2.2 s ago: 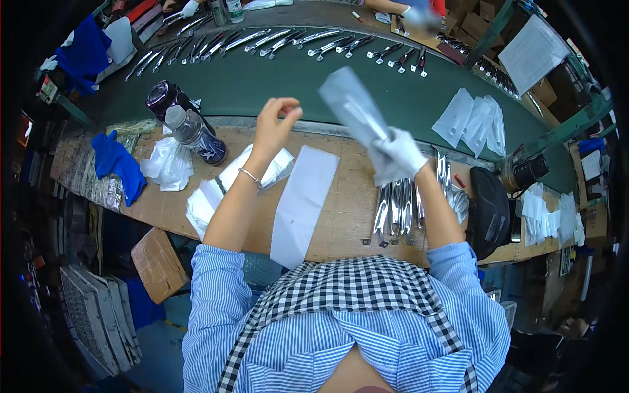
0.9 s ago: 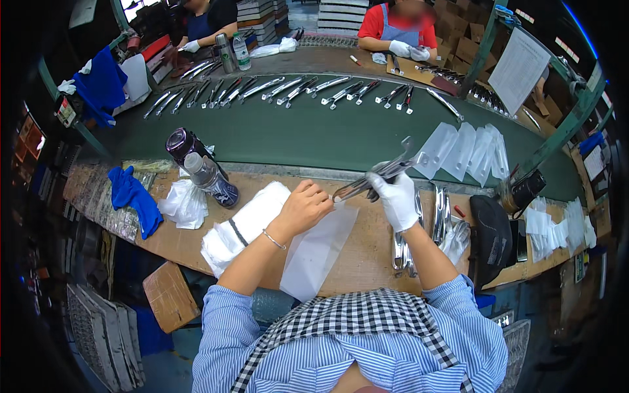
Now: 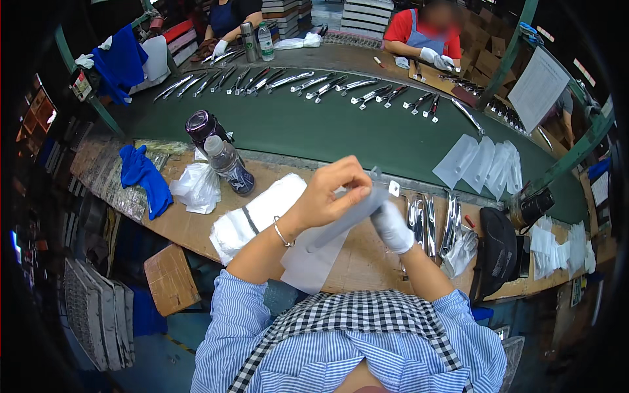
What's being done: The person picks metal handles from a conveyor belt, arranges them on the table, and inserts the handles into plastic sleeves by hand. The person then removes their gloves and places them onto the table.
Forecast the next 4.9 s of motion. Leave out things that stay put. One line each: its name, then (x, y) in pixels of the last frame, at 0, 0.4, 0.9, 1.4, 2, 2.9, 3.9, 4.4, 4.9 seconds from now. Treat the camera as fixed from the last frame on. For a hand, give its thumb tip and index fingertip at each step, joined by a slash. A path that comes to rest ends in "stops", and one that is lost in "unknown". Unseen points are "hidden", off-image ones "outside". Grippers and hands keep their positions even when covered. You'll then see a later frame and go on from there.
translucent plastic sleeve: (339, 222) (347, 220) (345, 204) (345, 204) (442, 165) (470, 165) stops
pair of chrome handles: (354, 212) (363, 211) (352, 198) (349, 207) (443, 167) (471, 166) stops
translucent plastic sleeve: (308, 262) (308, 262) (308, 262) (308, 262) (350, 230) (363, 237) (404, 226) (406, 181) (474, 160)
pair of chrome handles: hidden hidden hidden hidden hidden (438, 186) (386, 218) (410, 185) (476, 165)
left hand: (369, 192)/(366, 189) (372, 197)/(371, 193) (355, 150)/(349, 150) (347, 135)/(347, 138) (346, 184)/(339, 175) (354, 194)/(352, 191) (393, 170)/(390, 171) (376, 139)/(373, 135) (358, 194)/(358, 184)
right hand: (363, 216)/(355, 201) (355, 221)/(351, 205) (355, 213)/(355, 190) (355, 234)/(355, 210) (442, 170)/(452, 167) (418, 188)/(424, 187) (373, 240)/(370, 208) (399, 204)/(402, 194) (519, 218)/(528, 210)

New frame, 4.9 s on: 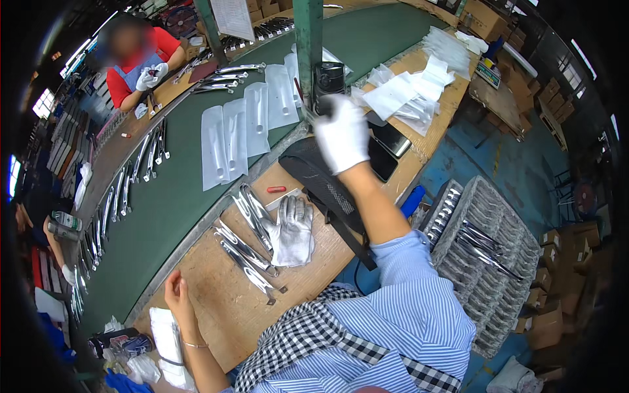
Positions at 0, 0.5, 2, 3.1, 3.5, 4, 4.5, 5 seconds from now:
translucent plastic sleeve: hidden hidden (251, 292) (225, 268) (211, 232) (232, 140) (234, 133) (234, 133)
pair of chrome handles: hidden hidden (251, 260) (202, 275) (201, 250) (222, 153) (233, 136) (233, 136)
translucent plastic sleeve: hidden hidden hidden (209, 345) (209, 345) (231, 304) (221, 304) (214, 306)
pair of chrome handles: hidden hidden hidden (203, 282) (203, 282) (203, 282) (201, 253) (184, 250)
left hand: (183, 281)/(178, 273) (202, 277)/(202, 272) (198, 275)/(193, 276) (162, 282)/(157, 283) (148, 253)/(147, 251) (213, 259)/(204, 254) (200, 261)/(197, 260) (199, 274)/(194, 274)
right hand: (320, 126)/(324, 105) (386, 96)/(388, 93) (249, 265)/(240, 264) (201, 305)/(182, 282) (214, 275)/(205, 257) (223, 180)/(225, 152) (213, 221)/(221, 209) (196, 248)/(202, 236)

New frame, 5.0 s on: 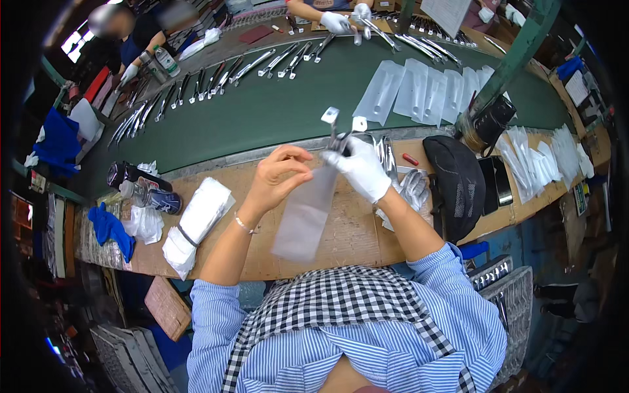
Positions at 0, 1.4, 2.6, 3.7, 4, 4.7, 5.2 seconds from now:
translucent plastic sleeve: (306, 212) (400, 100) stops
pair of chrome handles: (339, 143) (399, 97) stops
translucent plastic sleeve: hidden hidden (482, 162) (332, 225) (331, 224) (348, 220) (351, 227)
pair of chrome handles: hidden hidden hidden (388, 155) (392, 162) (429, 135) (398, 154)
stained white work glove: (411, 194) (411, 194) (411, 194) (411, 194) (397, 207) (424, 173) (413, 187)
left hand: (314, 176)/(309, 173) (357, 206)/(356, 196) (368, 185)/(372, 188) (336, 184)/(333, 179) (329, 180)/(326, 179) (340, 181)/(338, 176) (350, 186)/(348, 181)
right hand: (328, 152)/(334, 147) (489, 146)/(490, 137) (463, 206)/(467, 196) (393, 166)/(387, 158) (396, 180)/(390, 176) (421, 137)/(417, 135) (399, 151)/(388, 150)

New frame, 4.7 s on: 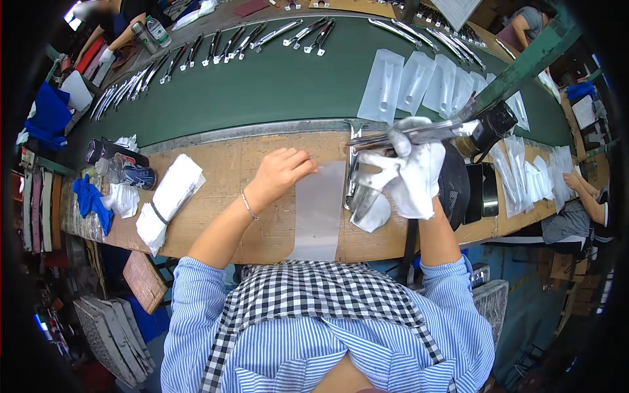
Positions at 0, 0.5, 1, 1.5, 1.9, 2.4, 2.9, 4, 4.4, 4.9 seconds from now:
translucent plastic sleeve: (318, 211) (320, 221) (300, 203) (332, 184) (324, 169) (313, 187) (345, 93) (403, 82) stops
pair of chrome handles: (413, 135) (375, 152) (342, 165) (342, 152) (330, 147) (319, 175) (348, 97) (405, 86) stops
stained white work glove: (398, 179) (384, 190) (366, 198) (371, 207) (363, 204) (357, 209) (369, 142) (392, 186) stops
left hand: (314, 170)/(312, 165) (323, 177)/(321, 172) (342, 166)/(335, 159) (324, 129)/(312, 127) (303, 122)/(294, 121) (312, 125)/(300, 130) (268, 129)/(271, 130) (340, 193)/(342, 175) (338, 198)/(340, 176) (339, 199)/(341, 176)
right hand: (405, 135)/(400, 132) (377, 147)/(366, 144) (351, 172)/(340, 158) (353, 176)/(351, 155) (341, 173)/(344, 154) (335, 196)/(331, 180) (361, 113)/(357, 110) (531, 196)/(534, 196) (533, 190)/(536, 189) (537, 191)/(537, 194)

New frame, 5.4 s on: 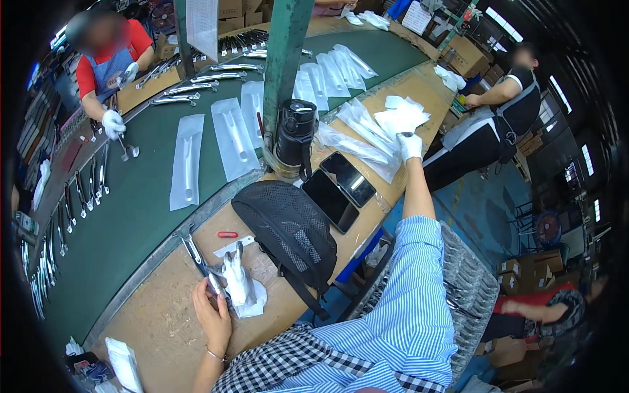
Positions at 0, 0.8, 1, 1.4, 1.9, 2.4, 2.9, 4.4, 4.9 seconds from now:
translucent plastic sleeve: hidden (383, 161) (384, 159) (350, 166) (175, 333) (182, 338) (183, 345) (164, 367) (154, 348)
pair of chrome handles: (201, 262) (201, 262) (201, 262) (201, 262) (201, 262) (201, 262) (217, 253) (151, 317) (154, 336)
left hand: (220, 300)/(205, 283) (216, 299)/(205, 282) (217, 298)/(204, 281) (212, 302)/(196, 289) (130, 305)/(164, 290) (141, 315)/(139, 312) (147, 323)/(146, 323) (156, 356)/(147, 356) (117, 349)/(112, 352)
right hand: (393, 131)/(396, 132) (383, 138)/(387, 133) (383, 134)/(387, 132) (337, 189)/(339, 183) (225, 369)/(218, 363) (208, 365)/(197, 346) (197, 251)/(209, 233) (151, 333)/(143, 322) (176, 364)/(163, 343)

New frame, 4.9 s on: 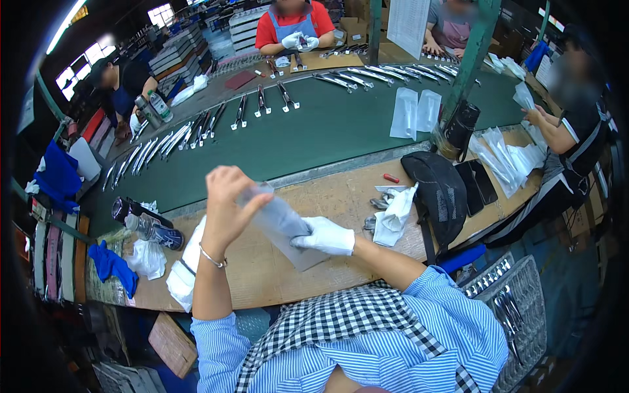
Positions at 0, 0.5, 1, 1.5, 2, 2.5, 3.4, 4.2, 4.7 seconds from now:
translucent plastic sleeve: (283, 226) (327, 141) (390, 117) (405, 129) stops
pair of chrome handles: (284, 221) (332, 142) (392, 120) (407, 131) stops
stained white work glove: (394, 211) (394, 211) (394, 211) (393, 210) (337, 234) (332, 240) stops
left hand: (268, 192)/(256, 192) (235, 214)/(232, 202) (279, 268)/(280, 262) (278, 264)/(279, 260) (285, 264)/(278, 251) (294, 266)/(293, 258) (309, 263)/(313, 259) (311, 270)/(315, 265) (316, 278)/(318, 274)
right hand: (293, 248)/(288, 232) (339, 160)/(341, 164) (391, 113)/(407, 98) (398, 224)/(412, 201) (320, 270)/(313, 255) (386, 257)/(383, 249) (391, 217)/(392, 203) (389, 225)/(385, 216) (386, 235)/(385, 223)

